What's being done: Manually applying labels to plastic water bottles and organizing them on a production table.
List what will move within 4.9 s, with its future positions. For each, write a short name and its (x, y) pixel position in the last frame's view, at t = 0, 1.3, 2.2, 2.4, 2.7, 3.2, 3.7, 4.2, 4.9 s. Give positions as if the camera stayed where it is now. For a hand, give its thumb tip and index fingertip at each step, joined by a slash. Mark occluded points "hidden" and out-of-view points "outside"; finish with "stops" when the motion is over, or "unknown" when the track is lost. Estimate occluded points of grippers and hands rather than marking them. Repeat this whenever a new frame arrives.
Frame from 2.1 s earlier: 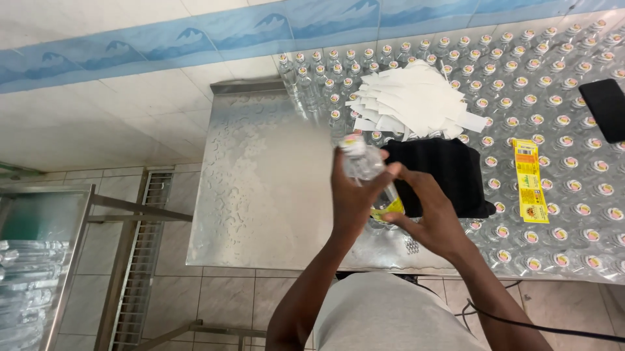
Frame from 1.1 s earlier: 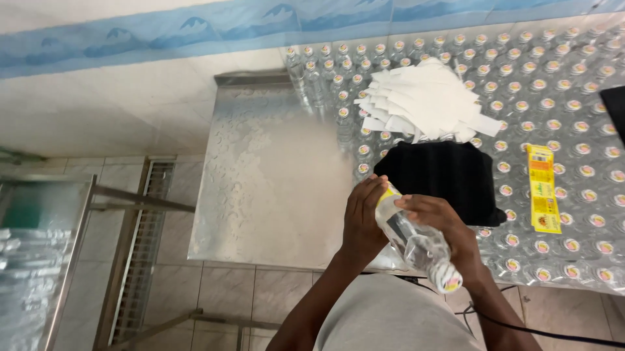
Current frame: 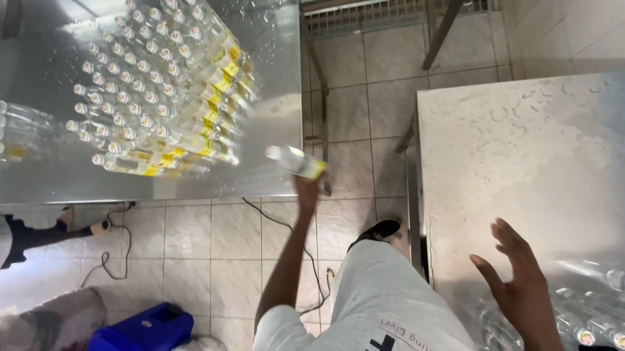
left hand: (326, 174)/(313, 159) (484, 175)/(490, 157) outside outside outside outside outside outside outside
right hand: (475, 262)/(495, 226) (518, 331)/(533, 319) outside outside outside outside outside outside outside

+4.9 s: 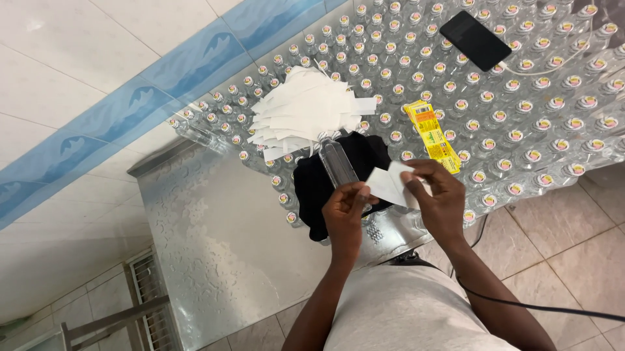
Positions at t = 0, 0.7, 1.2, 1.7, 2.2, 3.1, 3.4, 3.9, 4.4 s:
yellow bottle label: (402, 183) (411, 202) (410, 192) (403, 170) (493, 148) (349, 185) (350, 190) (353, 200) (352, 201)
white label backing strip: (385, 186) (411, 207) (399, 202) (354, 164) (297, 104) hidden hidden hidden hidden
left hand: (367, 189)/(365, 185) (399, 186)/(391, 166) (413, 214)/(408, 186) (323, 149)/(330, 156) (276, 113)/(263, 108) (336, 194)/(325, 187) (340, 201)/(332, 199) (344, 206)/(334, 205) (344, 207)/(335, 205)
right hand: (403, 174)/(407, 175) (426, 184)/(426, 178) (411, 198)/(412, 195) (433, 170)/(431, 169) (511, 157)/(507, 154) (374, 198)/(368, 196) (364, 189)/(371, 200) (367, 202)/(372, 190) (369, 204)/(372, 192)

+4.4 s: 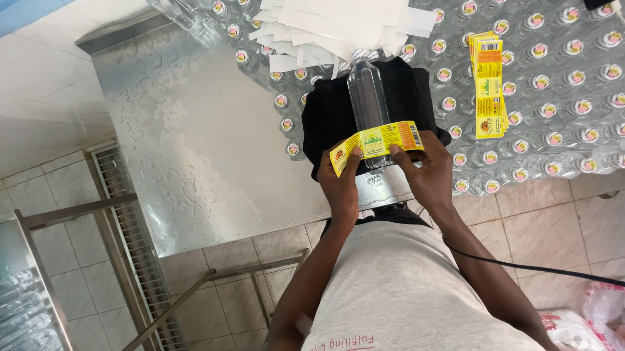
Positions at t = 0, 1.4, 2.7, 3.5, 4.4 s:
clear plastic water bottle: (371, 111) (298, 132) (413, 115) (291, 253) outside
yellow bottle label: (373, 141) (343, 130) (343, 129) (254, 217) outside
left hand: (362, 147)/(349, 142) (285, 110)/(260, 100) (375, 175)/(352, 156) (281, 215)/(257, 209) outside
right hand: (393, 149)/(399, 136) (339, 175)/(349, 143) (374, 133)/(402, 108) (286, 266)/(263, 247) (270, 263)/(242, 258)

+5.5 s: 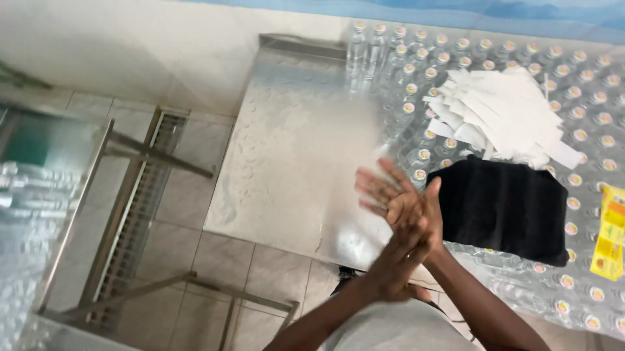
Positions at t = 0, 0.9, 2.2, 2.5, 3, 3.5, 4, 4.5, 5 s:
clear plastic water bottle: hidden hidden (479, 200) (503, 208) (511, 212) (550, 205) stops
yellow bottle label: hidden hidden hidden hidden (605, 233) outside outside (609, 254) (603, 255)
white label backing strip: hidden hidden hidden hidden hidden hidden outside (622, 252) (586, 244)
left hand: (426, 294)/(424, 235) (413, 133)/(404, 106) (484, 166)/(462, 159) (520, 173)/(481, 162) (534, 175)/(490, 164) (607, 262)/(603, 249) outside (603, 241)/(602, 233) (563, 231)/(557, 225)
right hand: (439, 191)/(383, 164) (477, 176)/(430, 160) outside (596, 283)/(608, 262) (598, 277)/(593, 262) outside outside (615, 257)/outside outside/(619, 257)

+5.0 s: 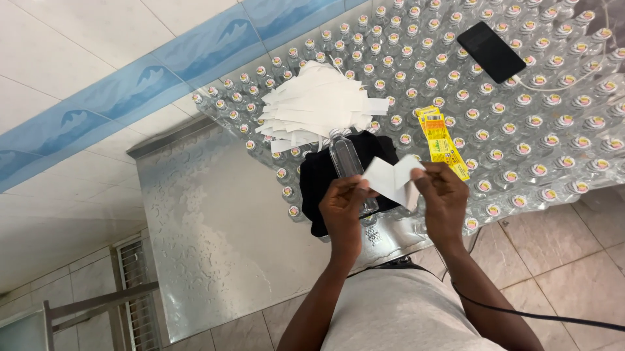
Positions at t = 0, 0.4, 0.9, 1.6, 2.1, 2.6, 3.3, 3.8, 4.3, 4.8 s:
yellow bottle label: (406, 177) (368, 196) (424, 181) (415, 171) (510, 150) (389, 182) (359, 192) (361, 198) (363, 198) (364, 192)
white label backing strip: (385, 180) (354, 180) (412, 161) (386, 165) (307, 101) hidden hidden hidden hidden hidden
left hand: (363, 182)/(360, 178) (337, 170)/(335, 161) (368, 187)/(364, 175) (366, 150)/(377, 152) (273, 90)/(268, 88) (393, 200)/(375, 175) (340, 198)/(324, 197) (348, 204)/(328, 203) (352, 204)/(334, 203) (358, 198)/(343, 195)
right hand: (415, 172)/(412, 174) (419, 186)/(413, 175) (461, 159)/(456, 160) (436, 171)/(431, 170) (527, 157)/(522, 158) (406, 183)/(399, 175) (373, 192)/(375, 193) (374, 197)/(382, 189) (375, 197)/(382, 187) (363, 200)/(386, 184)

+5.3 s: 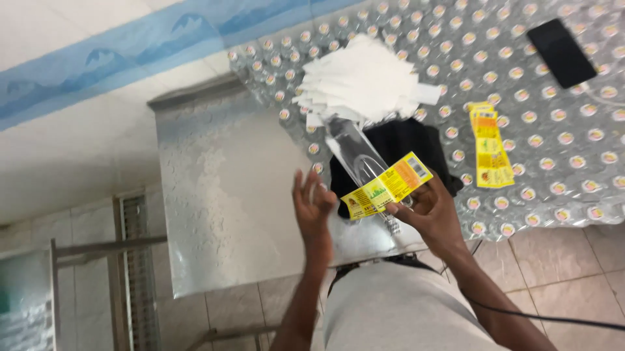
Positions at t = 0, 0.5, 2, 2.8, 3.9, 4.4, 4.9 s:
clear plastic water bottle: (361, 164) (269, 211) (256, 255) outside hidden hidden hidden
yellow bottle label: (386, 186) (312, 194) (240, 257) outside hidden hidden hidden
clear plastic water bottle: hidden hidden hidden hidden hidden (251, 80) (223, 104)
left hand: (336, 194)/(299, 173) (261, 195)/(239, 194) (263, 261)/(227, 258) outside (238, 266)/(233, 255) (257, 76)/(231, 52) (230, 103)/(202, 87)
right hand: (388, 215)/(407, 168) (316, 234)/(312, 205) (267, 271)/(260, 231) (273, 282)/(248, 266) (315, 264)/(308, 248) unknown

